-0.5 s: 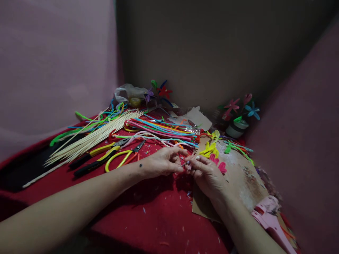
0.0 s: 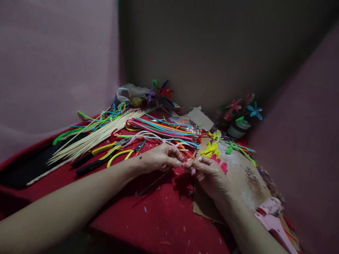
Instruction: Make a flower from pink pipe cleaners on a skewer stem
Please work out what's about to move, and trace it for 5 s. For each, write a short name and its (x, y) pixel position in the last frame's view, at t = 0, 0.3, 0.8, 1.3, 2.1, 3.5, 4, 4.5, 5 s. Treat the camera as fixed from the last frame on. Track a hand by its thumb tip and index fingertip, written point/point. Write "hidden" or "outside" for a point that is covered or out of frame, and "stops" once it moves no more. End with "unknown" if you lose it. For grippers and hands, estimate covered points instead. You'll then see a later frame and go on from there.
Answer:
left hand: (184, 165)/(183, 163) (181, 159)/(181, 159) (177, 170)/(180, 171) (190, 170)/(189, 173) (182, 174)/(182, 174) (192, 169)/(192, 171) (190, 166)/(190, 168) (195, 164)/(194, 168) (193, 164)/(190, 171)
right hand: (195, 163)/(196, 167) (191, 167)/(190, 166) (194, 163)/(195, 163) (191, 165)/(193, 166) (197, 159)/(199, 161) (196, 162)/(196, 162) stops

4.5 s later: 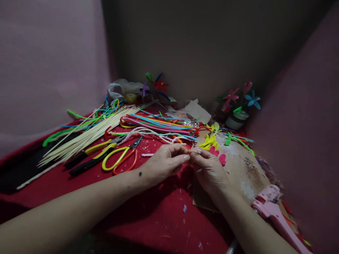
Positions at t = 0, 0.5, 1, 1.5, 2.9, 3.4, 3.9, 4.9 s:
small bunch of flower stamens on a thin stem: (191, 153) (190, 152) (188, 149) (182, 146) (186, 146) (186, 146) (190, 150) (194, 165)
yellow tape roll: hidden hidden hidden (220, 181) (220, 181) (220, 183) (232, 180) (203, 182)
pink hot glue gun: (273, 211) (273, 211) (273, 211) (273, 211) (269, 190) (263, 201) stops
hot pink pipe cleaner petal: (222, 160) (222, 160) (222, 160) (222, 160) (222, 160) (222, 160) (213, 184) (216, 189)
left hand: (191, 157)/(191, 161) (190, 157)/(187, 164) (188, 152)/(186, 160) (183, 149)/(180, 154) (186, 152)/(182, 153) (186, 152)/(181, 158) (188, 157)/(188, 161) (196, 170)/(192, 174)
right hand: (191, 155)/(192, 154) (190, 154)/(192, 154) (213, 140)/(204, 140) (235, 147)/(230, 150) (265, 195)/(265, 183) (228, 195)/(218, 183) (247, 188)/(244, 173) (210, 200)/(201, 178)

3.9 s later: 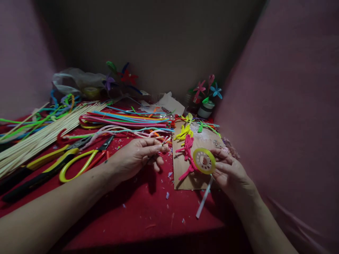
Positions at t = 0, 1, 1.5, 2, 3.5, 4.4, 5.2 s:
small bunch of flower stamens on a thin stem: (165, 142) (169, 154) (164, 146) (164, 147) (167, 150) (167, 151) (169, 155)
yellow tape roll: (204, 161) (180, 168) (179, 166) (177, 165) (174, 172) (173, 172) (171, 179)
left hand: (164, 149)/(165, 153) (171, 158)/(169, 163) (166, 151)/(165, 157) (166, 151)/(163, 157) (167, 155)/(166, 159) (168, 155)/(167, 159) (171, 161)/(168, 166)
right hand: (214, 163)/(211, 152) (187, 181)/(177, 165) (183, 180)/(178, 160) (180, 177)/(180, 157) (175, 187)/(177, 160) (174, 187)/(177, 168) (179, 170)/(177, 175)

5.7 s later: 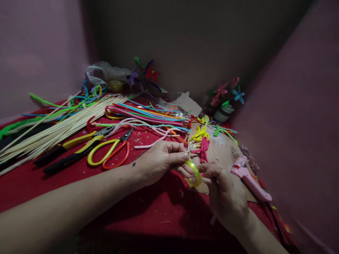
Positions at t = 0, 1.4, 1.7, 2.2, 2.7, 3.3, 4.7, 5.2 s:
yellow tape roll: (192, 174) (192, 175) (191, 174) (191, 173) (193, 167) (194, 168) (190, 169) (190, 168)
left hand: (192, 157)/(189, 161) (190, 155)/(188, 159) (189, 153)/(188, 158) (190, 154)/(188, 159) (189, 149)/(189, 154) (188, 153)/(189, 157) (184, 154)/(185, 159) (185, 155)/(186, 160)
right hand: (206, 175)/(204, 180) (208, 188)/(201, 194) (212, 195)/(202, 198) (199, 186)/(195, 162) (196, 163)/(192, 150) (192, 160)/(188, 152) (192, 156)/(187, 153) (192, 159)/(190, 156)

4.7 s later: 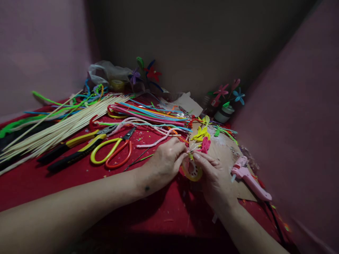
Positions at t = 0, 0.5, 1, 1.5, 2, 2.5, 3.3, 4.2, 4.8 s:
small bunch of flower stamens on a thin stem: (192, 149) (193, 151) (193, 154) (194, 154) (193, 155) (198, 156) (200, 153) (205, 154) (200, 150)
yellow tape roll: (193, 168) (193, 166) (193, 166) (192, 166) (192, 168) (197, 171) (197, 171) (201, 171) (199, 174)
left hand: (186, 153)/(187, 158) (188, 154)/(189, 159) (187, 155)/(188, 161) (188, 156)/(190, 161) (185, 159)/(188, 165) (192, 160)/(195, 166) (189, 165)/(199, 158) (193, 157)/(201, 159) (193, 159)/(197, 160)
right hand: (195, 155)/(189, 152) (194, 158)/(192, 155) (194, 160)/(194, 158) (193, 159)/(196, 159) (194, 158)/(196, 158) (197, 161)/(196, 156) (197, 156)/(197, 154) (203, 159)/(203, 154) (199, 156)/(195, 156)

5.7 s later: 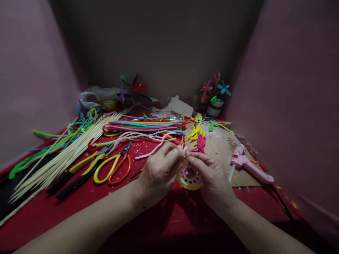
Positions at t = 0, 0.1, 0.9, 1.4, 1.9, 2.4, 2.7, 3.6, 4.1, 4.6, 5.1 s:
small bunch of flower stamens on a thin stem: (187, 152) (186, 153) (189, 154) (191, 154) (189, 152) (186, 155) (188, 154) (189, 152) (188, 153) (187, 153) (179, 145)
yellow tape roll: (191, 177) (190, 178) (191, 179) (191, 178) (189, 178) (189, 180) (191, 177) (192, 177) (191, 175) (190, 171) (179, 161)
left hand: (182, 160)/(186, 162) (182, 161)/(186, 163) (179, 173)/(188, 162) (181, 165)/(189, 159) (180, 164)/(187, 156) (180, 165)/(183, 160) (179, 161)/(184, 158) (183, 161)/(188, 161) (181, 162)/(185, 162) (181, 158)/(181, 165) (178, 151)/(176, 156)
right hand: (188, 158)/(185, 158) (187, 159)/(184, 159) (188, 165)/(189, 171) (187, 160)/(185, 164) (186, 157)/(183, 164) (186, 160)/(185, 173) (189, 161)/(182, 170) (188, 159)/(181, 163) (187, 160)/(180, 163) (188, 164)/(183, 152) (177, 162)/(176, 155)

